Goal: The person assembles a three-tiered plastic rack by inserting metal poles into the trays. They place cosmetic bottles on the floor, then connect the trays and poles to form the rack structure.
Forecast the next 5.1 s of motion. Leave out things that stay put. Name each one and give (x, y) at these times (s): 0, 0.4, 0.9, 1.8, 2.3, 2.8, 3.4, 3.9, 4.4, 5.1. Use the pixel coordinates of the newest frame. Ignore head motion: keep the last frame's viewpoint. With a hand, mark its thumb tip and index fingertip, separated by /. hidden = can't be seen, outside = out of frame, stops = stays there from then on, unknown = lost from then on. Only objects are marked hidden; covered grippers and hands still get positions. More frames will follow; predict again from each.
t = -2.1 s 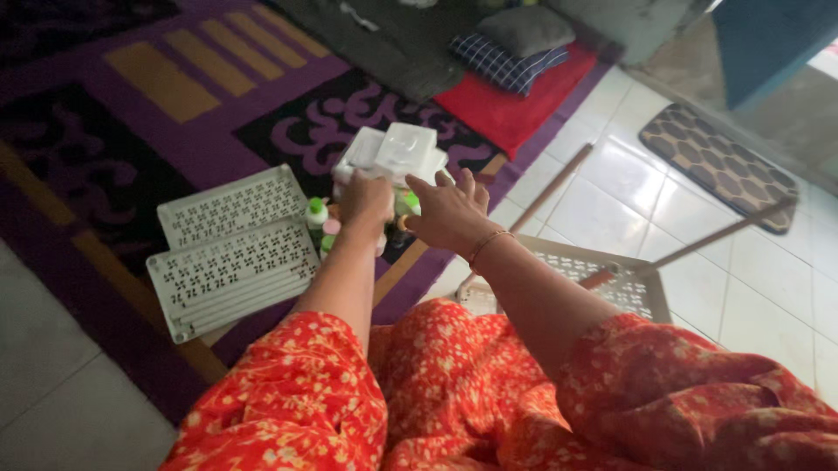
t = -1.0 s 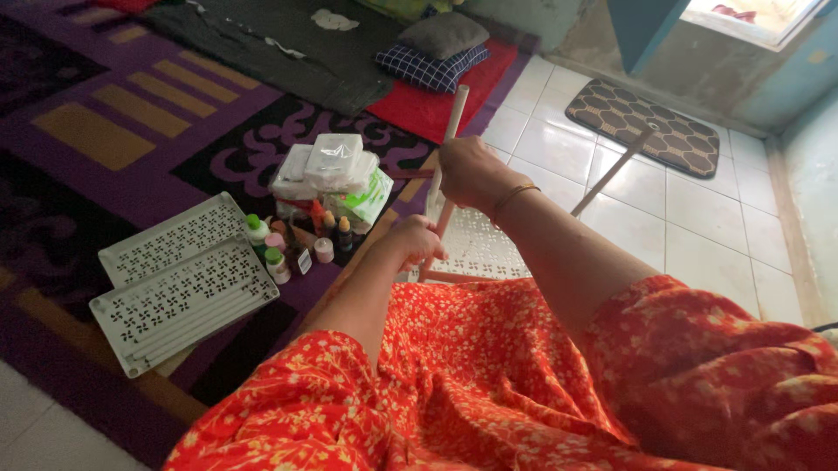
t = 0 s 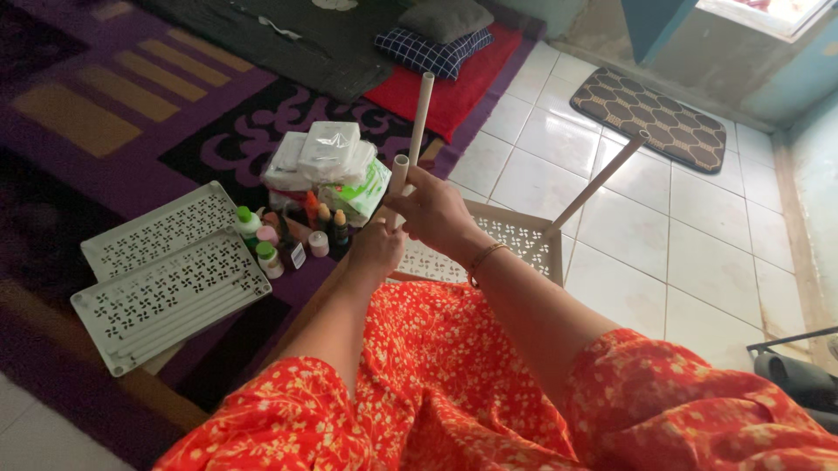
beige rack pole: (397, 190) (400, 186) (448, 175) (471, 255) (462, 259) stops
beige rack pole: (419, 128) (419, 128) (419, 128) (419, 128) (419, 128) (417, 137) (402, 137) (401, 139) (408, 138) (418, 109)
left hand: (403, 228)/(393, 230) (409, 231)/(396, 232) (391, 228)/(387, 225) (432, 242)/(428, 242) (427, 239)/(419, 238) (401, 241)/(390, 234) (390, 241)/(390, 242) stops
right hand: (388, 202)/(396, 192) (391, 184)/(401, 184) (469, 150)/(491, 139) (520, 239)/(530, 256) (475, 210)/(482, 210) (417, 145)/(426, 140) (414, 153)/(409, 144) (408, 158)/(413, 148) (418, 140)/(412, 144) (419, 126)/(422, 128)

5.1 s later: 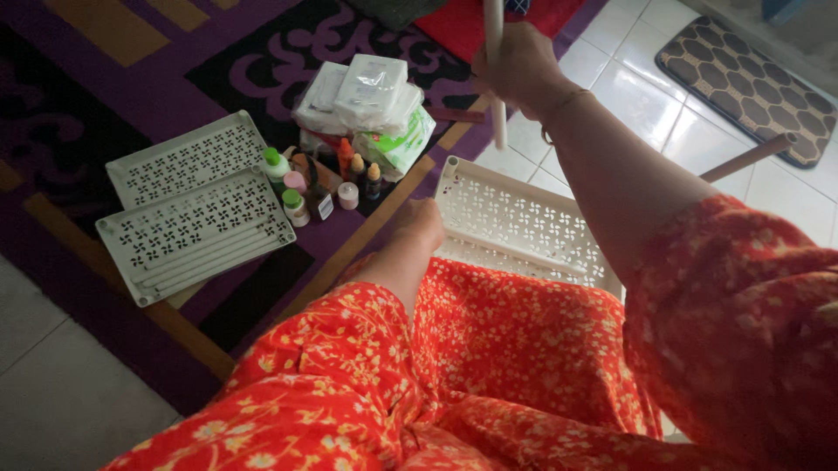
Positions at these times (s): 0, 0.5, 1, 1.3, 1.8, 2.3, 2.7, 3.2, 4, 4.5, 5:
beige plastic rack with perforated trays: (521, 229) (524, 224) (516, 226) (518, 232) (514, 231) (515, 233) (517, 234) (524, 228) (530, 226) (511, 210) (511, 210)
beige rack pole: (511, 251) (511, 251) (511, 251) (511, 251) (511, 251) (511, 251) (511, 251) (511, 251) (501, 255) (520, 201) (360, 197)
beige rack pole: (496, 59) (529, 234) (535, 252) (535, 252) (535, 252) (535, 252) (535, 252) (535, 252) (508, 248) (524, 196) (338, 183)
beige rack pole: (727, 167) (727, 167) (727, 167) (727, 167) (739, 189) (740, 190) (760, 146) (558, 220) (515, 251) (529, 201) (330, 193)
left hand: (427, 219)/(427, 217) (429, 194)/(421, 214) (432, 195)/(423, 214) (429, 194)/(420, 216) (428, 199)/(422, 216) (428, 207)/(422, 213) (430, 197)/(425, 219) (431, 196)/(422, 212) (429, 217)/(425, 207) (424, 147)/(424, 146) (307, 182)/(325, 185)
right hand: (484, 76)/(488, 79) (527, 234)/(520, 233) (570, 207)/(564, 198) (650, 197)/(692, 204) (674, 185)/(671, 185) (672, 184)/(666, 188) (690, 149)/(684, 148) (537, 221)/(517, 209) (496, 259)/(491, 236) (505, 205)/(492, 186) (340, 211)/(326, 173)

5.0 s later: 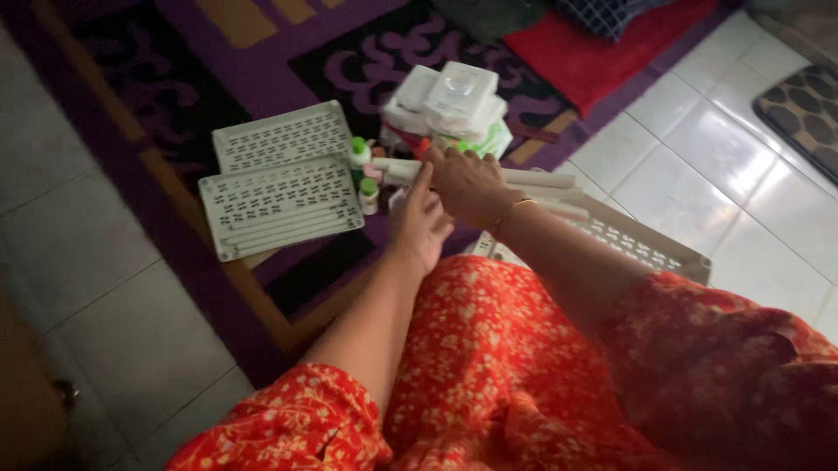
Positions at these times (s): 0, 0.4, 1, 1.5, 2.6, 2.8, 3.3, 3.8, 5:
beige plastic rack with perforated trays: (596, 246) (596, 246) (596, 246) (596, 246) (588, 217) (589, 190) (574, 171) (563, 185) (517, 192)
beige rack pole: (482, 191) (366, 167) (279, 214) (268, 226) hidden hidden hidden hidden hidden
beige rack pole: (474, 174) (350, 153) (269, 200) (277, 198) hidden hidden hidden hidden hidden
beige rack pole: (478, 181) (376, 172) (279, 215) (272, 219) hidden hidden hidden hidden hidden
left hand: (418, 169)/(425, 175) (313, 163)/(336, 156) (260, 195)/(273, 195) (247, 207)/(255, 205) (530, 204)/(534, 200) (532, 173)/(529, 170) (479, 133)/(471, 142) (489, 181)/(473, 163) (638, 244)/(655, 203)
right hand: (440, 202)/(435, 164) (345, 186)/(339, 156) (341, 190)/(329, 180) (370, 191)/(360, 185) (661, 280)/(657, 267) (734, 290)/(762, 261) (709, 254)/(705, 242) (679, 246)/(677, 240) (633, 253)/(629, 252)

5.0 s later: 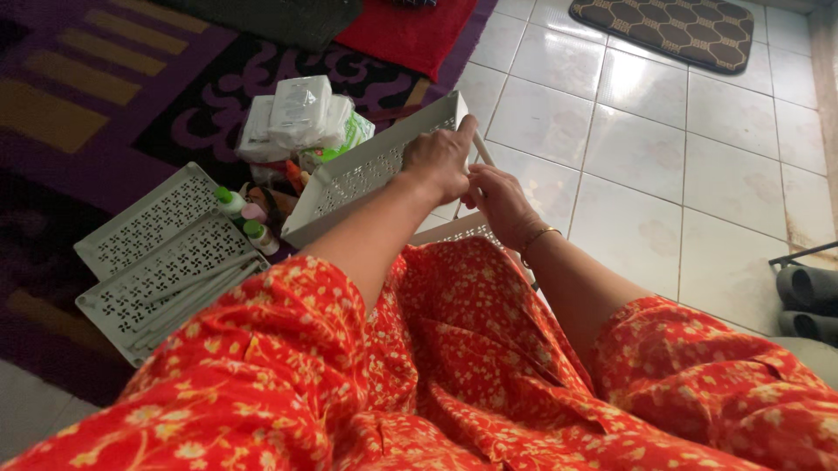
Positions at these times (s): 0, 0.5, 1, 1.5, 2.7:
beige plastic rack with perforated trays: (380, 177) (463, 149) (471, 140) (451, 145) (459, 138)
left hand: (469, 180)/(464, 139) (450, 208)/(481, 168) (464, 197)/(489, 129) (491, 198)/(490, 171) (497, 166)/(471, 118)
right hand: (466, 189)/(464, 190) (543, 173)/(546, 151) (522, 161)/(520, 160) (487, 171)/(487, 185) (481, 224)/(471, 212)

